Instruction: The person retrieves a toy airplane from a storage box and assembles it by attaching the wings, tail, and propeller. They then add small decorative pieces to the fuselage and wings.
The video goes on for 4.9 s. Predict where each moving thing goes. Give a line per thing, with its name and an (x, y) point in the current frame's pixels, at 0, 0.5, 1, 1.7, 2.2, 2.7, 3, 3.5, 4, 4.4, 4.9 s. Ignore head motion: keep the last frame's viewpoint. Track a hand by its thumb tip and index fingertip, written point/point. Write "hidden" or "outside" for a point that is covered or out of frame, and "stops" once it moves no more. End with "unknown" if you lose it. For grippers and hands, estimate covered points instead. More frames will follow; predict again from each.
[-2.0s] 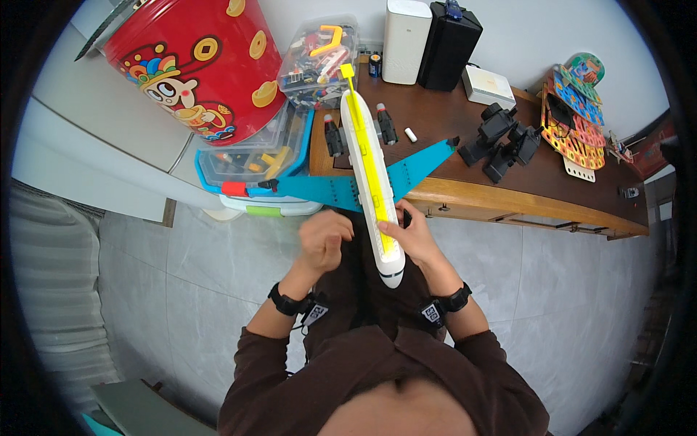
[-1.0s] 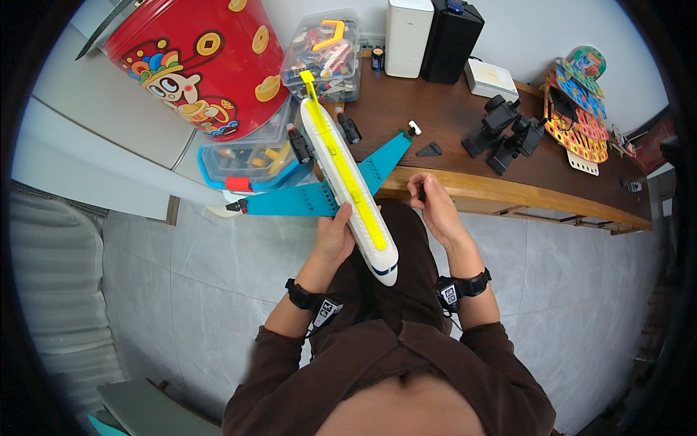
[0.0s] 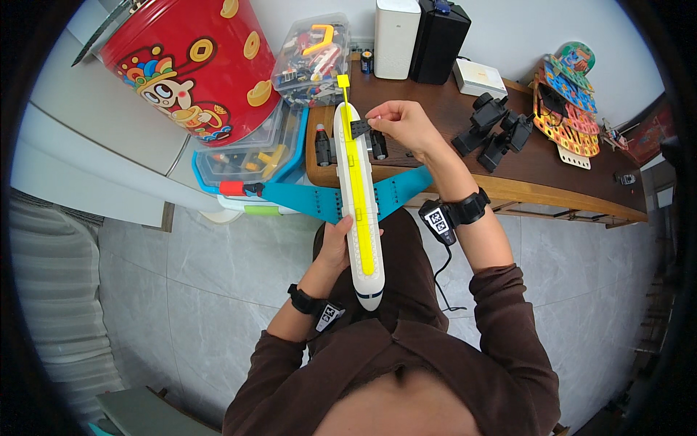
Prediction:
white toy airplane with teal wings: (357, 196) (359, 197) (364, 192) (362, 189) (361, 185) (355, 194) (351, 191) (347, 193) (327, 196) (322, 196) (320, 196)
black wedge plate: (360, 128) (365, 129) (375, 122) (378, 116) (376, 121) (371, 128) (370, 125) (361, 131) (336, 135) (332, 136) (330, 136)
black wedge plate: (423, 150) (423, 150) (423, 150) (423, 150) (423, 150) (423, 150) (423, 150) (423, 150) (423, 150) (433, 146) (422, 125)
left hand: (346, 214)/(365, 204) (343, 212)/(367, 203) (347, 200)/(375, 199) (343, 189)/(376, 188) (350, 215)/(370, 197) (345, 228)/(361, 202) (342, 224)/(358, 196) (339, 222)/(354, 202) (319, 226)/(332, 204) (318, 223)/(330, 205) (309, 220)/(327, 205)
right hand: (371, 123)/(368, 119) (374, 124)/(376, 122) (370, 117)/(371, 120) (372, 109)/(368, 116) (368, 115)/(360, 111) (360, 134)/(352, 113) (386, 79)/(365, 93) (459, 85)/(452, 76) (438, 140)/(431, 134) (434, 152)/(430, 139) (426, 129)/(424, 125)

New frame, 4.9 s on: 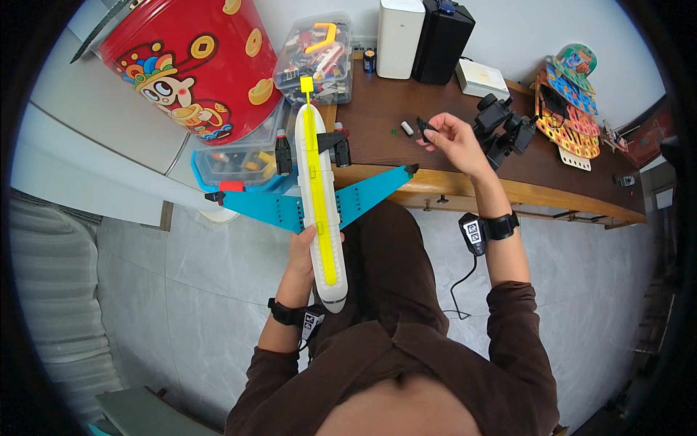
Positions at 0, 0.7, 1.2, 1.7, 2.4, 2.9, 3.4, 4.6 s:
white toy airplane with teal wings: (319, 201) (349, 204) (352, 207) (371, 221) (359, 213) (352, 205) (348, 206) (340, 201)
black wedge plate: (329, 140) (369, 149) (373, 150) (400, 165) (386, 154) (369, 148) (365, 146) (348, 136)
black wedge plate: (425, 130) (365, 133) (346, 127) (349, 165) (330, 133) (330, 137) (341, 146) (380, 128)
left hand: (309, 225)/(327, 209) (337, 225)/(351, 218) (347, 230)/(347, 212) (363, 241)/(366, 222) (342, 232)/(363, 222) (337, 224)/(357, 220) (335, 226)/(356, 216) (323, 217)/(345, 210)
right hand: (426, 131)/(424, 127) (372, 133)/(367, 112) (375, 127)/(367, 115) (381, 162)/(363, 147) (347, 112)/(337, 109) (361, 112)/(349, 104) (370, 120)/(363, 111) (398, 104)/(383, 106)

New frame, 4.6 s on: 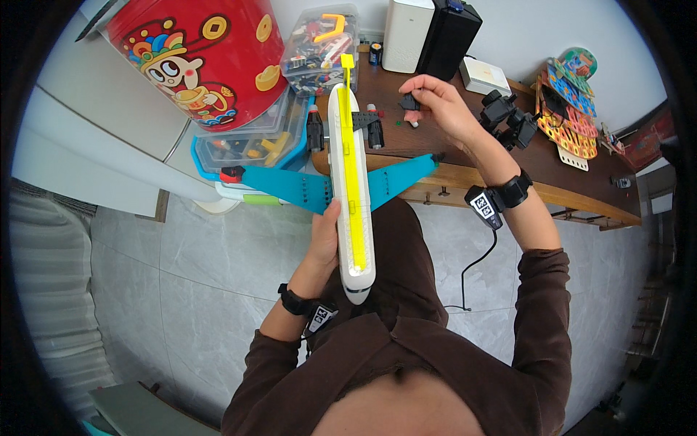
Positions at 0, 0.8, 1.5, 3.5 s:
white toy airplane with teal wings: (352, 183) (368, 166) (371, 163) (347, 153)
black wedge plate: (363, 119) (357, 105) hidden (302, 111)
black wedge plate: (411, 101) (402, 136) (392, 135) (427, 160)
left hand: (334, 199)/(355, 193) (388, 193)/(363, 165) (395, 197)/(363, 161) (352, 169)/(351, 151)
right hand: (414, 90)/(399, 91) (403, 136)/(393, 131) (399, 142)/(393, 123) (423, 181)/(421, 156)

